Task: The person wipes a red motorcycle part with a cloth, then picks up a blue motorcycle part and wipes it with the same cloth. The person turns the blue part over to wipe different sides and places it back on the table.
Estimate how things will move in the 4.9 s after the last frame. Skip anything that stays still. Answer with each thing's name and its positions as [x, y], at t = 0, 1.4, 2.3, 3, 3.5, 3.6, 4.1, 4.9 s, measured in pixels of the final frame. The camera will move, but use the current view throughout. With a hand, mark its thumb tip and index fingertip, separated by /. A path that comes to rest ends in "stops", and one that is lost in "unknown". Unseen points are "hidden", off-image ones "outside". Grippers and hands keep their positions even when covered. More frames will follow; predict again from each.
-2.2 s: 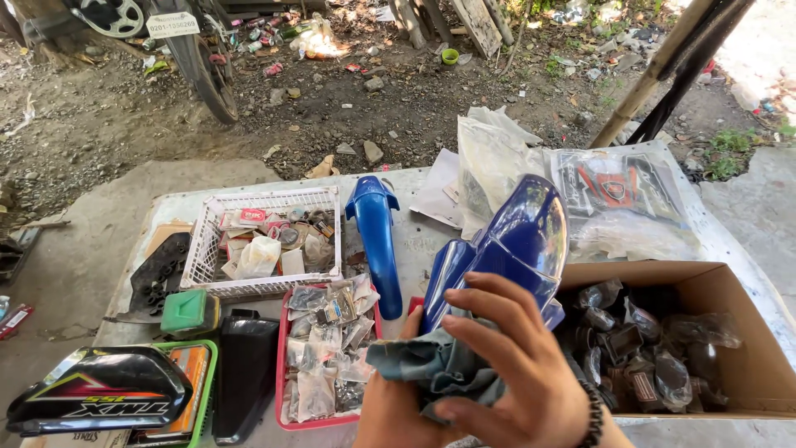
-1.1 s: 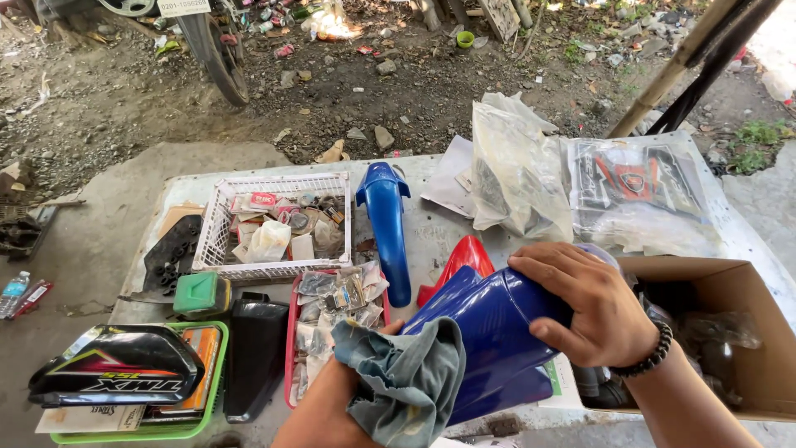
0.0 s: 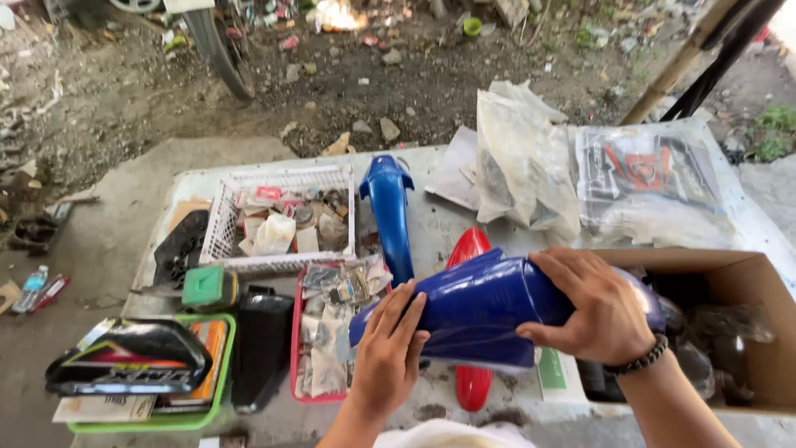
dark blue motorcycle fender: [498, 309] [500, 325] [525, 310] [511, 335] [499, 353] [498, 360] [472, 363] [437, 349]
gray-green cloth: hidden [451, 347] [425, 336] stops
left hand: [427, 329]/[424, 296] [479, 299]/[445, 297] [447, 362]/[447, 337] [484, 403]/[463, 381] [469, 388]/[468, 385] [468, 388]/[471, 388] [443, 351]/[447, 358] [396, 333]/[408, 336]
right hand: [518, 332]/[537, 254] [488, 355]/[508, 288] [462, 323]/[476, 328] [479, 378]/[486, 350] [483, 376]/[485, 352] [482, 379]/[485, 352] [476, 354]/[479, 329] [467, 385]/[436, 310]

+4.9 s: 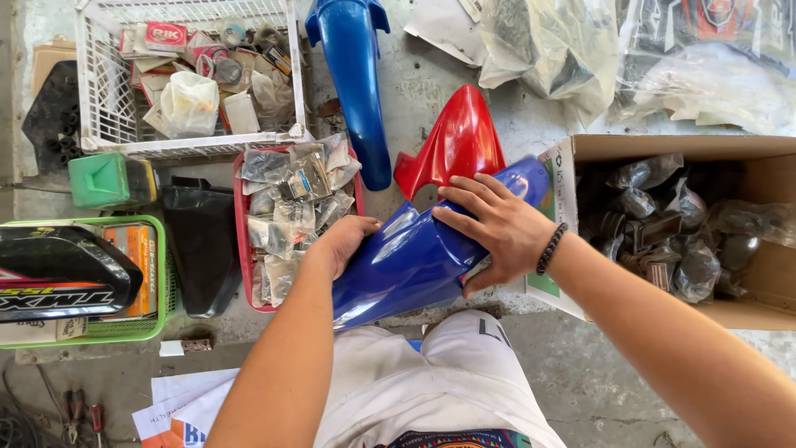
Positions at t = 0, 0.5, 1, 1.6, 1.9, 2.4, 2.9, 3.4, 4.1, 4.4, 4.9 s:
dark blue motorcycle fender: [429, 251] [416, 239] [450, 194] [511, 197] [536, 186] [530, 192] [520, 192] [512, 203] [473, 251] [537, 289] [556, 285]
gray-green cloth: [415, 235] [415, 235] [415, 235] [415, 235] [415, 235] [430, 245] [423, 238] [407, 259] hidden hidden hidden
left hand: [376, 228]/[391, 230] [357, 212]/[367, 216] [338, 193]/[347, 191] [412, 238]/[407, 232] [416, 246]/[418, 220] [423, 275]/[423, 274] [429, 261]/[419, 264] [398, 244]/[393, 239] [759, 437]/[675, 273] [407, 196]/[389, 129] [477, 218]/[455, 174]
right hand: [465, 296]/[432, 208] [475, 251]/[426, 186] [532, 200]/[501, 114] [580, 237]/[580, 154] [596, 230]/[618, 150] [583, 240]/[612, 158] [577, 248]/[606, 162] [572, 267]/[619, 177] [611, 341]/[647, 256] [581, 353]/[654, 259] [575, 347]/[644, 251]

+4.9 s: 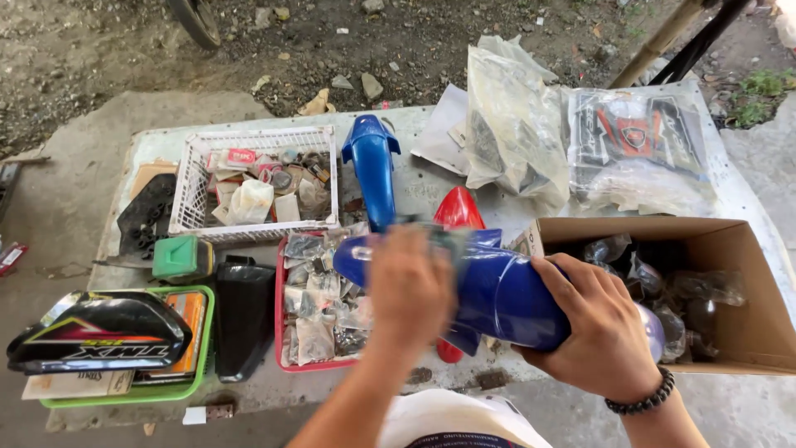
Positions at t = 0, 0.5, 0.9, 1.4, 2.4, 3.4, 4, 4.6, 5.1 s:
dark blue motorcycle fender: [498, 292] [515, 319] [531, 321] [546, 322] [439, 287] [391, 288] [478, 282] [499, 287] [500, 289]
gray-green cloth: [438, 249] [504, 266] [516, 267] [510, 282] [359, 241] [521, 271] [385, 245] [458, 257] [477, 242]
left hand: [441, 246]/[429, 225] [507, 288]/[497, 246] [521, 300]/[523, 260] [516, 302]/[510, 259] [356, 250]/[338, 227] [505, 305]/[496, 248] [398, 265]/[381, 244] [461, 287]/[436, 239] [466, 267]/[441, 225]
right hand: [522, 343]/[535, 259] [508, 345]/[519, 279] [529, 352]/[536, 278] [557, 357]/[553, 269] [469, 346]/[478, 253] [505, 349]/[511, 280] [528, 339]/[524, 241] [521, 337]/[523, 237] [520, 330]/[524, 240]

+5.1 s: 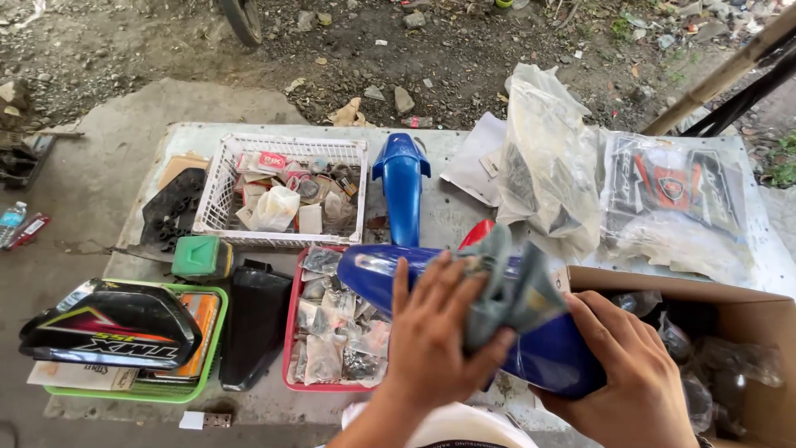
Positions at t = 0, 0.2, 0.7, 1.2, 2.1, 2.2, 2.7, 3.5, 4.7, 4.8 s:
dark blue motorcycle fender: [529, 346] [503, 333] [493, 342] [401, 313] [539, 354] [416, 307] [390, 317] [519, 366] [485, 347] [486, 347]
gray-green cloth: [507, 289] [403, 256] [410, 271] [548, 302] [522, 292] [555, 329] [539, 321] [499, 308] [459, 269] [475, 293]
left hand: [500, 324]/[476, 273] [420, 273]/[389, 264] [417, 283]/[385, 273] [551, 349]/[519, 291] [521, 323]/[496, 286] [540, 365]/[526, 299] [527, 373]/[516, 297] [488, 357]/[490, 298] [442, 287]/[445, 256] [447, 310]/[462, 237]
right hand: [545, 391]/[563, 299] [542, 392]/[560, 305] [533, 404]/[542, 306] [533, 399]/[546, 321] [553, 390]/[554, 302] [559, 392]/[565, 299] [537, 404]/[532, 319] [525, 421]/[524, 307] [506, 416]/[514, 302] [505, 414]/[518, 302]

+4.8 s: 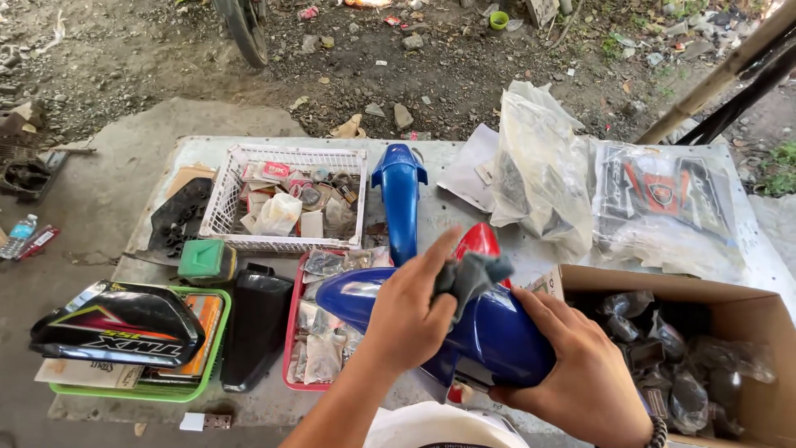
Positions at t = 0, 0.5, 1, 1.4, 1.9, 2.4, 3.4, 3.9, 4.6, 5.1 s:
dark blue motorcycle fender: [483, 333] [475, 325] [474, 314] [489, 329] [508, 342] [510, 343] [482, 365] [479, 360] [387, 304] [506, 333]
gray-green cloth: [470, 279] [441, 288] [399, 263] [462, 285] [498, 287] [488, 291] [441, 297] [412, 295] [527, 299] [480, 285]
left hand: [444, 296]/[457, 227] [439, 294]/[424, 301] [409, 302]/[404, 271] [462, 334]/[461, 308] [510, 347]/[508, 307] [503, 357]/[501, 299] [448, 303]/[440, 295] [416, 302]/[409, 290] [561, 357]/[541, 289] [496, 314]/[487, 272]
right hand: [501, 398]/[511, 289] [496, 394]/[505, 287] [514, 386]/[528, 277] [506, 386]/[514, 285] [510, 401]/[514, 298] [515, 405]/[523, 302] [521, 419]/[509, 319] [529, 416]/[532, 317] [526, 387]/[536, 297] [519, 394]/[540, 292]

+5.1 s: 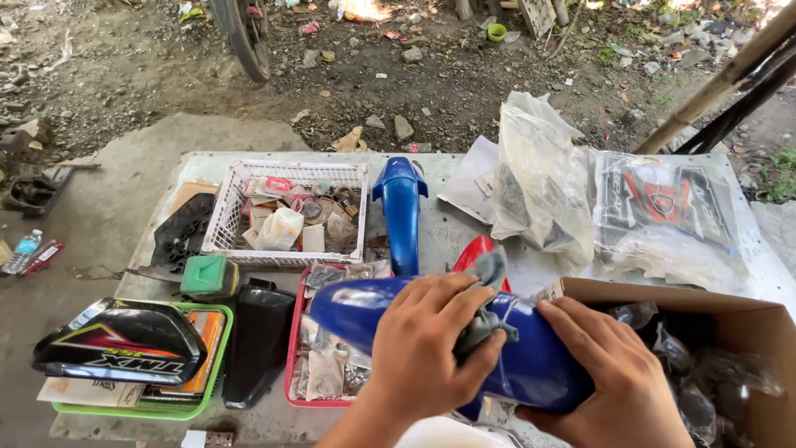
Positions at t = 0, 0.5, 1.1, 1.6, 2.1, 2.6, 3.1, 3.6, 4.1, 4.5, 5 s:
dark blue motorcycle fender: [510, 351] [512, 354] [496, 330] [496, 326] [471, 293] [495, 317] [507, 368] [520, 356] [512, 354] [488, 342] [409, 308]
gray-green cloth: [483, 305] [484, 309] [434, 295] [425, 292] [518, 283] [448, 285] [503, 317] [492, 298] [484, 292] [429, 278] [525, 298]
left hand: [499, 335]/[489, 292] [505, 344]/[490, 302] [452, 303]/[443, 277] [438, 311]/[433, 273] [526, 355]/[521, 307] [461, 313]/[455, 276] [523, 346]/[503, 300] [518, 321]/[491, 278] [510, 307]/[476, 275] [449, 271]/[426, 274] [550, 344]/[528, 286]
right hand: [524, 414]/[543, 310] [528, 417]/[540, 307] [532, 403]/[546, 297] [537, 396]/[548, 292] [527, 383]/[561, 278] [527, 388]/[546, 285] [521, 411]/[520, 309] [521, 405]/[533, 299] [524, 413]/[531, 301] [527, 407]/[532, 300] [526, 398]/[541, 294]

